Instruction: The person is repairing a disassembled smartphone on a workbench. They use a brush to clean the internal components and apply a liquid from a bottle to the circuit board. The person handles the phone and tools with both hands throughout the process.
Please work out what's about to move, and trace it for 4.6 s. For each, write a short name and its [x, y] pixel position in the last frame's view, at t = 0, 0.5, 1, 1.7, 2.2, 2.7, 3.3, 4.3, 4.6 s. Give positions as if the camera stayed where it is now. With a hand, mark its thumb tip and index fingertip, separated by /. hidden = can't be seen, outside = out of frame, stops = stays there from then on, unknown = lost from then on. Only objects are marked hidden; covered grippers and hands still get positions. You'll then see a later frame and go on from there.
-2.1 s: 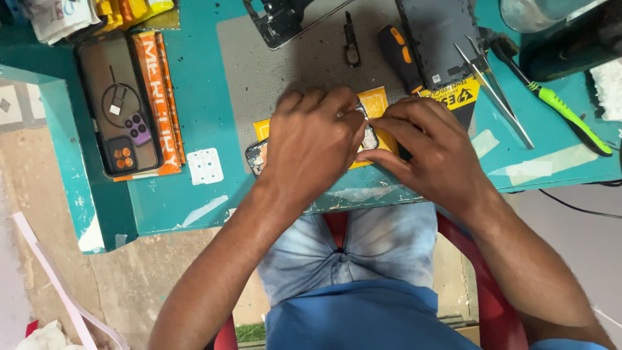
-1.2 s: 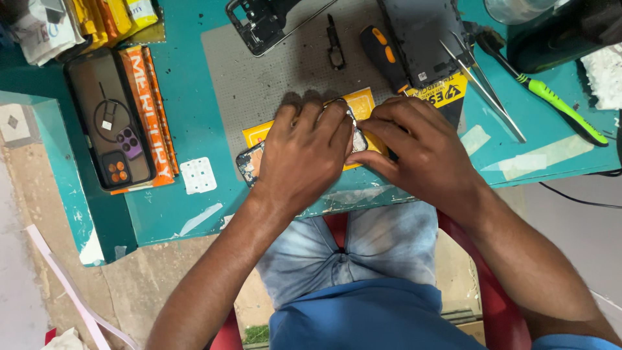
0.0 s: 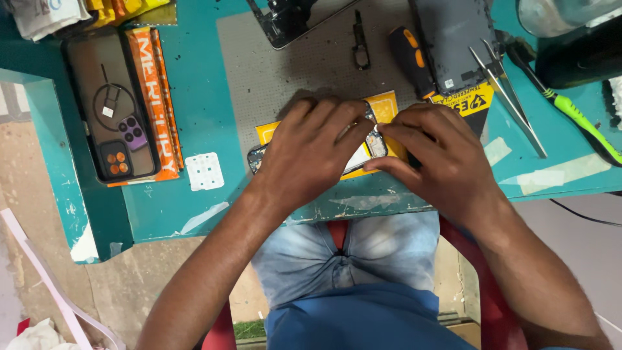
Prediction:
opened smartphone with white battery: [317, 148] [314, 142] [315, 134] [321, 127] [317, 123] [319, 123] [317, 122] [306, 157] [313, 161]
left hand: [354, 146]/[368, 118] [352, 140]/[364, 118] [355, 136]/[351, 108] [347, 122]/[351, 100] [348, 121]/[351, 98] [346, 119]/[351, 91] [343, 119]/[350, 85] [321, 191]/[303, 134] [314, 206]/[288, 145]
right hand: [369, 171]/[386, 129] [368, 163]/[382, 122] [364, 153]/[379, 115] [374, 128]/[388, 116] [358, 135]/[390, 107] [362, 136]/[386, 114] [357, 140]/[383, 116] [356, 188]/[372, 138] [362, 195]/[372, 138]

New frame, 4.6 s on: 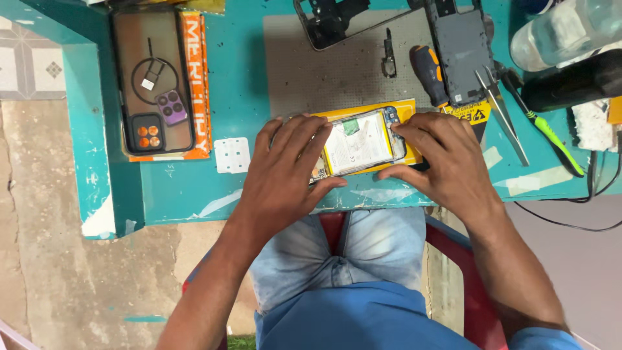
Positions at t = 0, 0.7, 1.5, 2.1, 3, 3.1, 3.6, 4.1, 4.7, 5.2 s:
opened smartphone with white battery: [344, 146] [343, 139] [338, 134] [339, 135] [339, 134] [338, 133] [345, 128] [342, 124] [345, 120] [344, 119]
left hand: [344, 187]/[326, 129] [342, 177]/[325, 120] [338, 167]/[317, 114] [338, 165]/[317, 112] [343, 164]/[324, 108] [353, 163]/[335, 105] [358, 149]/[342, 96] [356, 126]/[348, 86] [350, 126]/[351, 88] [352, 128]/[352, 91]
right hand: [384, 180]/[398, 128] [373, 166]/[380, 107] [378, 161]/[384, 101] [377, 163]/[383, 109] [378, 164]/[389, 110] [379, 163]/[389, 110] [377, 163]/[387, 101] [375, 153]/[393, 99] [376, 148]/[399, 99] [374, 143]/[396, 99]

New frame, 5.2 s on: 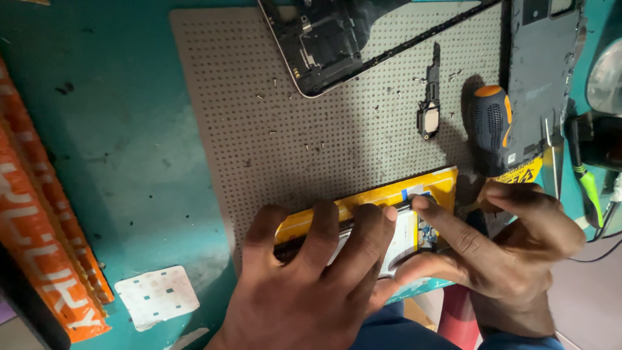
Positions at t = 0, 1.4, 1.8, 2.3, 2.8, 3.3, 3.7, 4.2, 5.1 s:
opened smartphone with white battery: [358, 251] [354, 257] [356, 264] [362, 304] [405, 327] [403, 328] [392, 322] [380, 317] [380, 307]
left hand: [384, 287]/[374, 221] [392, 288]/[369, 227] [389, 306]/[366, 237] [397, 344]/[380, 259] outside/[336, 323] outside/[341, 327] outside/[341, 320] outside/[327, 307] [309, 346]/[329, 308]
right hand: [402, 274]/[431, 208] [408, 272]/[426, 230] [413, 276]/[434, 236] [491, 258]/[509, 214] [501, 260]/[513, 254] [524, 273]/[539, 265] [402, 319]/[388, 313] [388, 328]/[366, 304] [361, 321]/[344, 291]

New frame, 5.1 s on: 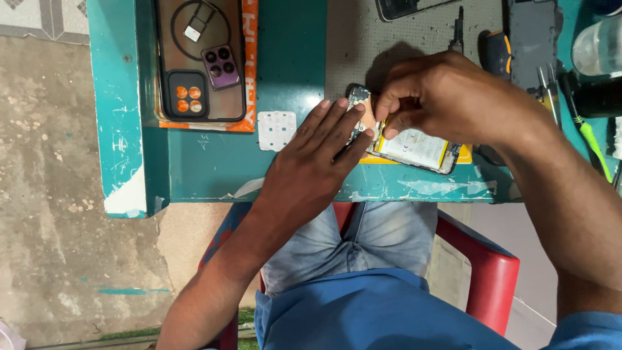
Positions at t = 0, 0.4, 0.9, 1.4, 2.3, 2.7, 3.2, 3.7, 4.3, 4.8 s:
opened smartphone with white battery: [398, 133] [400, 133] [399, 130] [401, 132] [393, 124] [390, 123] [392, 126] [394, 124] [392, 120] [402, 122]
left hand: [345, 158]/[364, 132] [343, 157]/[364, 131] [347, 158]/[364, 131] [348, 159]/[367, 130] [345, 156]/[360, 126] [345, 156]/[359, 124] [347, 154]/[360, 123] [346, 152]/[361, 122] [346, 153]/[365, 117] [382, 159]/[378, 109]
right hand: [384, 136]/[378, 116] [382, 132]/[380, 115] [386, 115]/[380, 113] [387, 119]/[382, 116] [395, 136]/[385, 112] [388, 134]/[378, 114] [386, 127]/[380, 115] [385, 129]/[369, 112] [393, 134]/[386, 111] [397, 132]/[386, 107]

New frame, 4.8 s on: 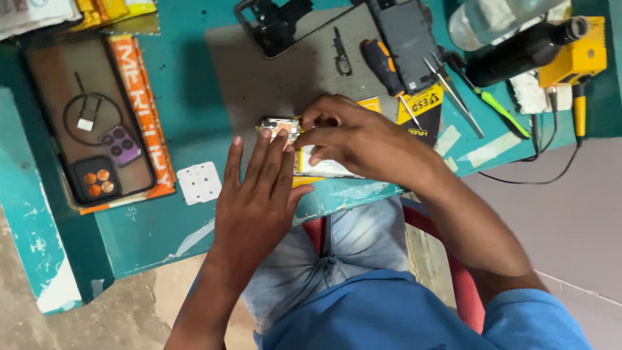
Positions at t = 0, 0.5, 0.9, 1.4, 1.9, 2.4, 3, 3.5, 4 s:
opened smartphone with white battery: [313, 151] [310, 152] [311, 151] [309, 149] [302, 144] [294, 136] [289, 131] stops
dark glue cleaner bottle: [520, 53] [520, 53] [520, 53] [524, 62] [369, 81] [362, 76] [367, 69] stops
left hand: [310, 187]/[290, 145] [319, 188]/[284, 147] [317, 175]/[282, 147] [320, 177]/[281, 148] [316, 171]/[274, 139] [307, 162]/[266, 133] [300, 157]/[263, 128] stops
right hand: [311, 161]/[291, 144] [414, 90]/[422, 80] [475, 87]/[492, 79] [494, 75]/[519, 57] [357, 108]/[334, 67] [328, 92]/[310, 83] [338, 80]/[313, 87] stops

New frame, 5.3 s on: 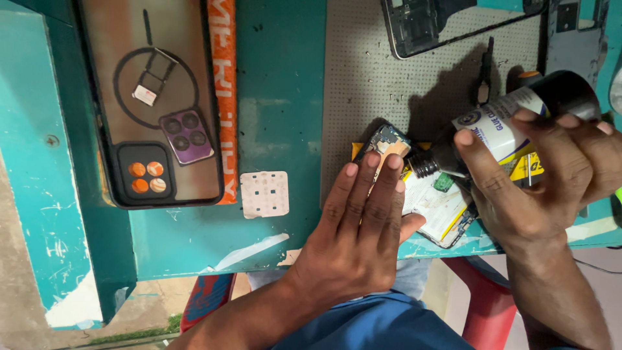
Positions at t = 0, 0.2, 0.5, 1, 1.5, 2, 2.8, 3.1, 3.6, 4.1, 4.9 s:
opened smartphone with white battery: [420, 186] [420, 187] [420, 188] [421, 198] [421, 211] [424, 215] [430, 211] [429, 209] [426, 204] [425, 201] [420, 202]
dark glue cleaner bottle: [507, 122] [507, 124] [506, 126] [521, 135] outside hidden hidden hidden hidden hidden hidden
green and black brush: [617, 202] [617, 202] [617, 202] [617, 202] [617, 202] [617, 202] outside [592, 166] [501, 131] [498, 109] [506, 111]
left hand: [421, 218]/[389, 171] [420, 217]/[389, 172] [420, 217]/[388, 174] [418, 230]/[385, 187] [416, 243]/[391, 201] [418, 247]/[398, 205] [425, 239]/[411, 201] [423, 244]/[400, 201] [425, 234]/[395, 189] [422, 228]/[393, 182] [420, 225]/[389, 179]
right hand: [473, 151]/[459, 144] [471, 152]/[459, 146] [473, 150]/[459, 146] [503, 160]/[547, 112] outside outside outside [612, 206]/[600, 187] [432, 178]/[421, 161] [446, 168]/[424, 161] [440, 165]/[431, 153]

